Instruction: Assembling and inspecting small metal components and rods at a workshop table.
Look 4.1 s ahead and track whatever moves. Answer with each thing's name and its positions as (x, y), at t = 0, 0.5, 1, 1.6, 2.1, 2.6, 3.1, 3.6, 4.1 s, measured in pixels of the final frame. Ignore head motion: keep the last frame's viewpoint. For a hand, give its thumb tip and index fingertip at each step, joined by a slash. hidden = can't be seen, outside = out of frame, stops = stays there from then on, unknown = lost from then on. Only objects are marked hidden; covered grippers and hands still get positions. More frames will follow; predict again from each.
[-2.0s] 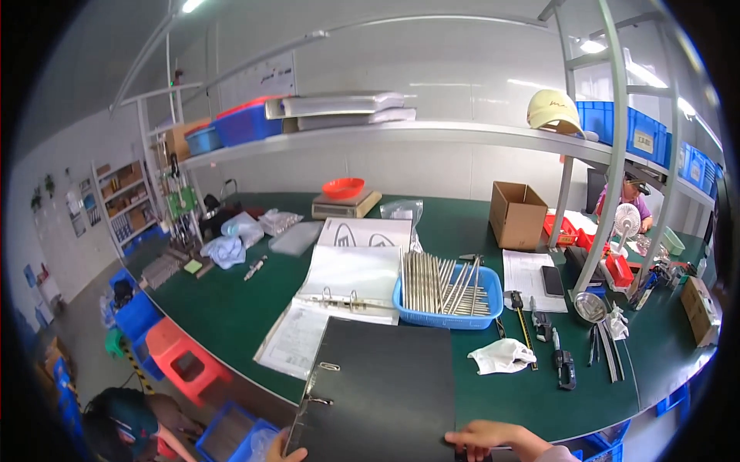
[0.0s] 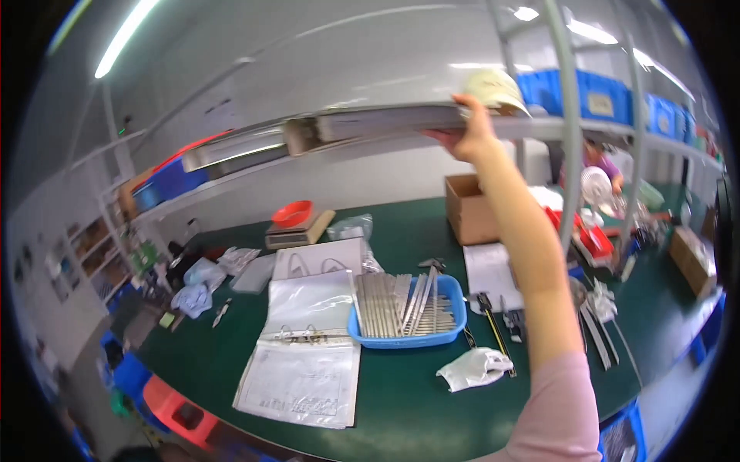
bunch of four steel rods: hidden (600, 333) (600, 333) (600, 333) (600, 329) (589, 327) (587, 349) stops
left hand: outside (254, 460)/(251, 458) (341, 457)/(337, 434) (320, 443)/(303, 425) (352, 441)/(332, 425) (357, 443)/(337, 428) (363, 443)/(344, 431) (358, 444)/(343, 433) (357, 444)/(336, 436)
right hand: (453, 88)/(431, 106) (467, 355)/(467, 352) (534, 416)/(562, 388) (548, 411)/(555, 402) (589, 363)/(606, 354) (587, 364)/(594, 360) (577, 394)/(588, 391) (575, 304)/(576, 299) (565, 287)/(565, 284)

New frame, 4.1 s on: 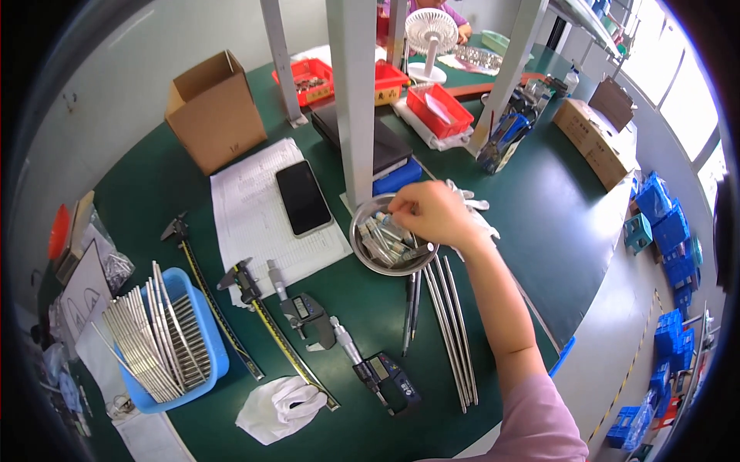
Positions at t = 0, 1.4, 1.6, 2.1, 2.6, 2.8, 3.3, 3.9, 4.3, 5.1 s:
small clear vial with blue band: hidden hidden hidden (390, 218) (337, 439) (369, 458) outside outside (520, 402) hidden
left hand: outside outside outside outside outside/(304, 447) outside/(363, 446) outside outside (440, 440)/(445, 429) (464, 405)/(467, 385)
right hand: (402, 216)/(401, 207) (406, 211)/(407, 205) (408, 227)/(411, 223) (392, 222)/(396, 215) (354, 437)/(340, 421) outside/(368, 460) outside outside (496, 391)/(496, 390) (479, 356)/(478, 355)

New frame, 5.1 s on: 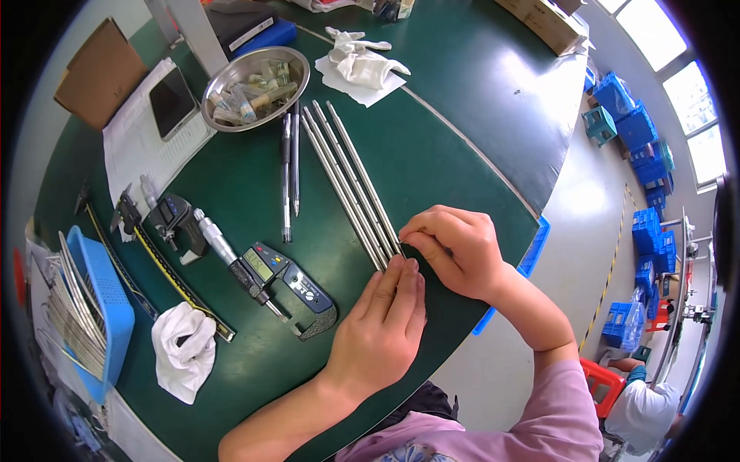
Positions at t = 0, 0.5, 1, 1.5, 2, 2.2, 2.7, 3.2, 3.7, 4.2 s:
bunch of four steel rods: (357, 188) (357, 190) (355, 190) (357, 190) (360, 188) (358, 190) (360, 189) (361, 189) (368, 199) (366, 199)
small clear vial with blue band: hidden hidden hidden hidden hidden (435, 196) (429, 196) (421, 201) (417, 170) (412, 141)
thin metal gauge pin: (400, 243) (401, 240) (399, 240) (412, 231) (398, 205) (391, 192) (387, 191) (385, 193) (385, 199) (369, 152)
left hand: (415, 310)/(413, 280) (419, 314)/(419, 278) (419, 312)/(418, 282) (416, 307)/(418, 278) (417, 309)/(420, 276) (418, 308)/(417, 277) (419, 310)/(421, 275) (420, 310)/(423, 275) (402, 262)/(396, 234) (398, 260)/(392, 242)
right hand: (417, 233)/(413, 231) (416, 236)/(415, 233) (413, 239)/(412, 238) (424, 227)/(420, 220) (421, 204)/(427, 201) (403, 183)/(406, 184) (400, 180)/(404, 183) (394, 191)/(398, 190) (390, 194)/(396, 191) (378, 133)/(377, 138)

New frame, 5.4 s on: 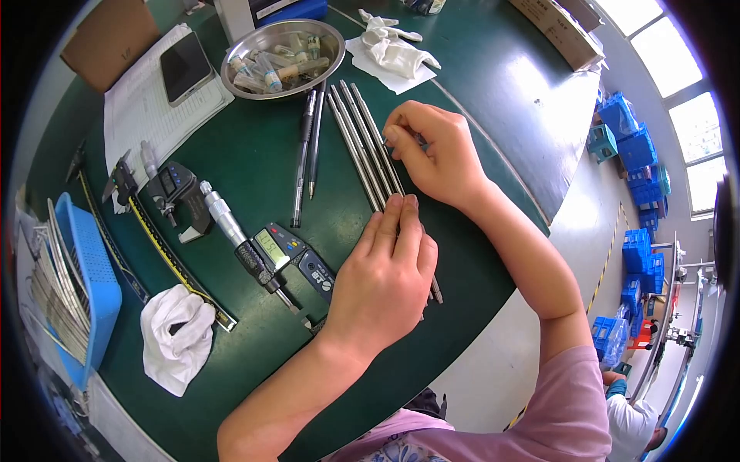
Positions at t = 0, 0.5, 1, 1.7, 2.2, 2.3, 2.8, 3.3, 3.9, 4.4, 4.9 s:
bunch of four steel rods: (386, 187) (387, 194) (389, 194) (390, 195) (390, 195) (389, 195) (398, 203) stops
small clear vial with blue band: (421, 142) (459, 188) (475, 249) hidden hidden hidden hidden (496, 432) outside (387, 445) hidden
thin metal gauge pin: (385, 142) (416, 187) (432, 247) (449, 259) (476, 273) (474, 270) (466, 252) (445, 439) hidden hidden hidden
left hand: (420, 252)/(412, 228) (412, 254)/(411, 225) (406, 254)/(409, 221) unknown
right hand: (392, 129)/(393, 129) (429, 170)/(429, 174) (446, 238)/(445, 238) (461, 246)/(463, 251) (472, 249)/(475, 253) (474, 255)/(474, 264) (467, 220)/(461, 242) (463, 433)/(456, 430) outside (397, 440)/(374, 435) (357, 434)/(339, 428)

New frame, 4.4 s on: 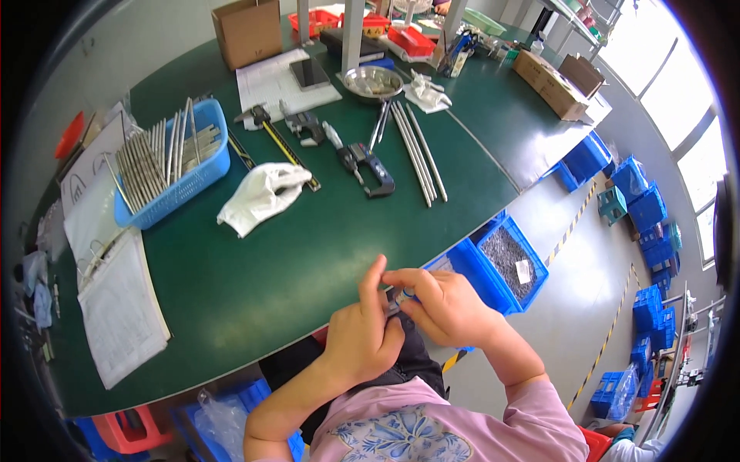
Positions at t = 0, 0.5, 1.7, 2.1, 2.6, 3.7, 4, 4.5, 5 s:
bunch of four steel rods: (419, 150) (419, 150) (437, 204) (424, 193) (297, 221) (284, 231) (283, 237) (286, 220) (233, 250)
left hand: (391, 314)/(371, 259) (380, 261)/(370, 225) (369, 89)/(365, 71) (413, 183)/(414, 178) (310, 218)/(318, 208) (299, 209)/(308, 205) (296, 215)/(306, 210) (298, 195)/(319, 191) (184, 234)/(188, 222)
right hand: (407, 306)/(391, 279) (377, 277)/(374, 230) (440, 261)/(452, 234) (428, 275)/(440, 244) (295, 264)/(291, 236) (294, 269)/(288, 253) (292, 273)/(286, 251) (291, 267)/(291, 252) (324, 271)/(286, 213)

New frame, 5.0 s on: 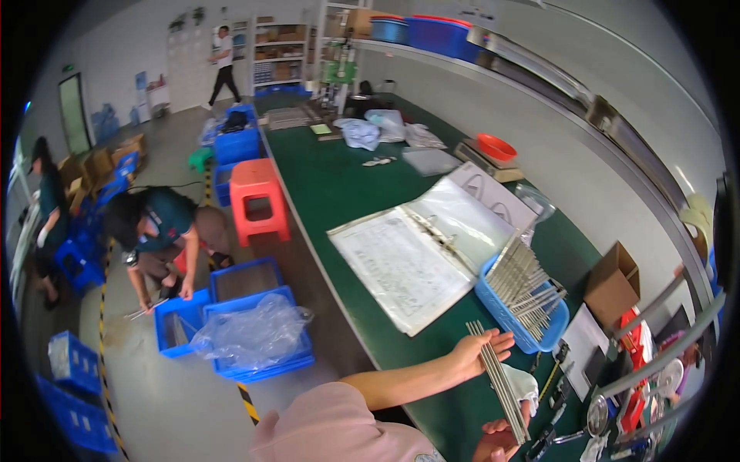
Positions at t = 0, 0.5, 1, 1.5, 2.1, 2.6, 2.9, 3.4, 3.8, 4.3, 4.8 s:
bunch of four steel rods: (499, 381) (519, 395) (504, 411) (498, 421) (499, 415) (498, 408) (493, 404) (496, 410) (503, 401) stops
steel bowl of small vials: (598, 415) (598, 415) (598, 415) (598, 415) (598, 415) (598, 415) (598, 415) (587, 413) outside outside outside
left hand: (492, 330)/(500, 330) (490, 385)/(505, 391) (487, 398)/(500, 408) (497, 399)/(510, 411) (514, 373)/(504, 386) (494, 395)/(512, 388) (491, 393)/(513, 386) (495, 393)/(513, 381) outside outside outside
right hand: (499, 444)/(522, 407) (543, 383)/(540, 383) (529, 398)/(529, 397) (520, 408)/(522, 405) (505, 450)/(503, 437) (500, 436)/(494, 425) (549, 439)/(542, 430) (583, 432)/(582, 431) outside outside outside

